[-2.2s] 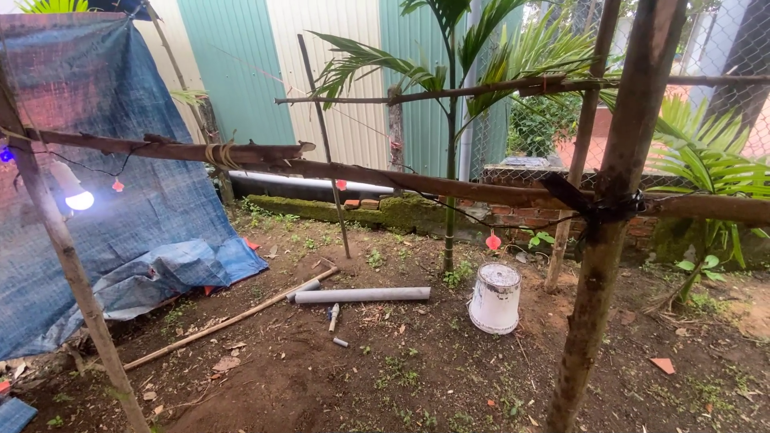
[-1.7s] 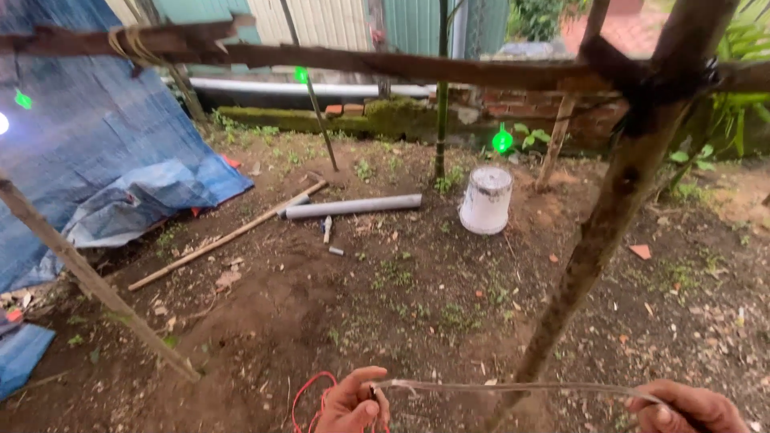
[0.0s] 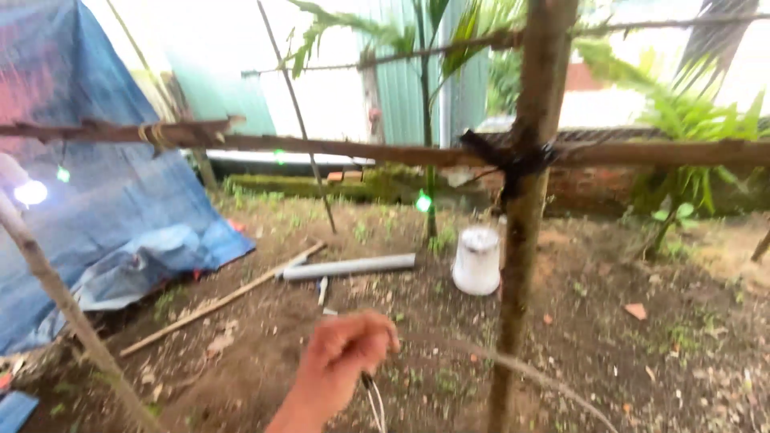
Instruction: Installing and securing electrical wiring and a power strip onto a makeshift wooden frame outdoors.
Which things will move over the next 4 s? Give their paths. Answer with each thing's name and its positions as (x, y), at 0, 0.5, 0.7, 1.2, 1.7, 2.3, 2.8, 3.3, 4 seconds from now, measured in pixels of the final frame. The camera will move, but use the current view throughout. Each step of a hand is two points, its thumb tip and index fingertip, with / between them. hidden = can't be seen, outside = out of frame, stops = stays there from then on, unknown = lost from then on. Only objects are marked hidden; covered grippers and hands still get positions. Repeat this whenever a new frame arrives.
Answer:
long grey electrical cable with red wire end: (469, 349) outside outside outside outside outside (722, 155) (730, 262) (685, 312)
left hand: (384, 338)/(388, 359) (400, 3)/(428, 32) outside outside outside (522, 52)/(532, 61) (521, 89)/(546, 86) (517, 122)/(527, 118) (525, 133)/(546, 84)

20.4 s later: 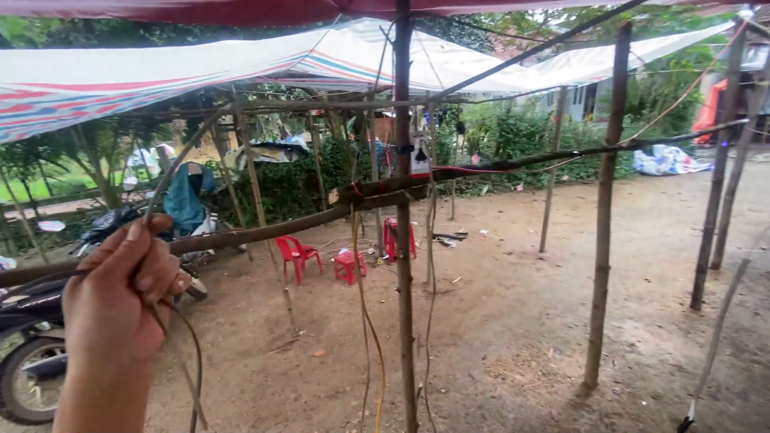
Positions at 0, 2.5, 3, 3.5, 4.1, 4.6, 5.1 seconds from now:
long grey electrical cable with red wire end: (162, 192) outside outside hidden hidden hidden hidden
left hand: (146, 222)/(173, 220) outside outside unknown

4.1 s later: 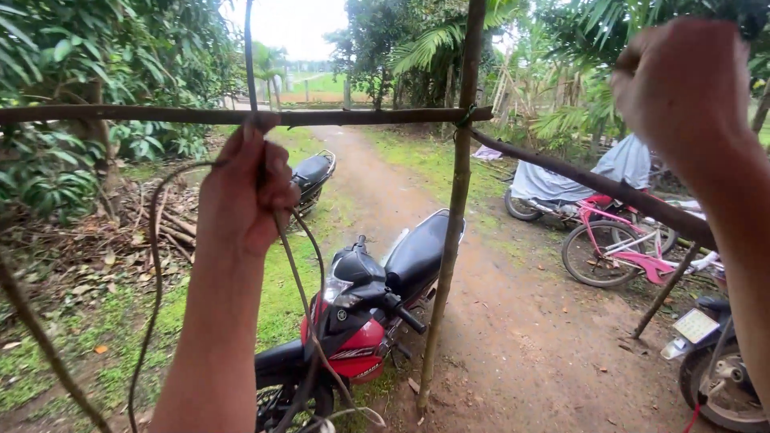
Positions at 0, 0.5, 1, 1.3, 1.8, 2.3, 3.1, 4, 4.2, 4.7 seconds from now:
long grey electrical cable with red wire end: (254, 108) (322, 54) (366, 42) (385, 27) (410, 35) (414, 45) (416, 46) (402, 82) (400, 89) (399, 112)
left hand: (258, 130)/(277, 122) (332, 49)/(337, 46) (366, 23)/(374, 17) (379, 2)/outside outside (405, 47)/(415, 47) (403, 48)/(411, 47) (391, 73)/(399, 74) (393, 85)/(401, 83) (394, 117)/(400, 115)
right hand: (611, 75)/(619, 69) outside outside outside outside outside (510, 15)/outside outside outside (495, 22)/(500, 5)

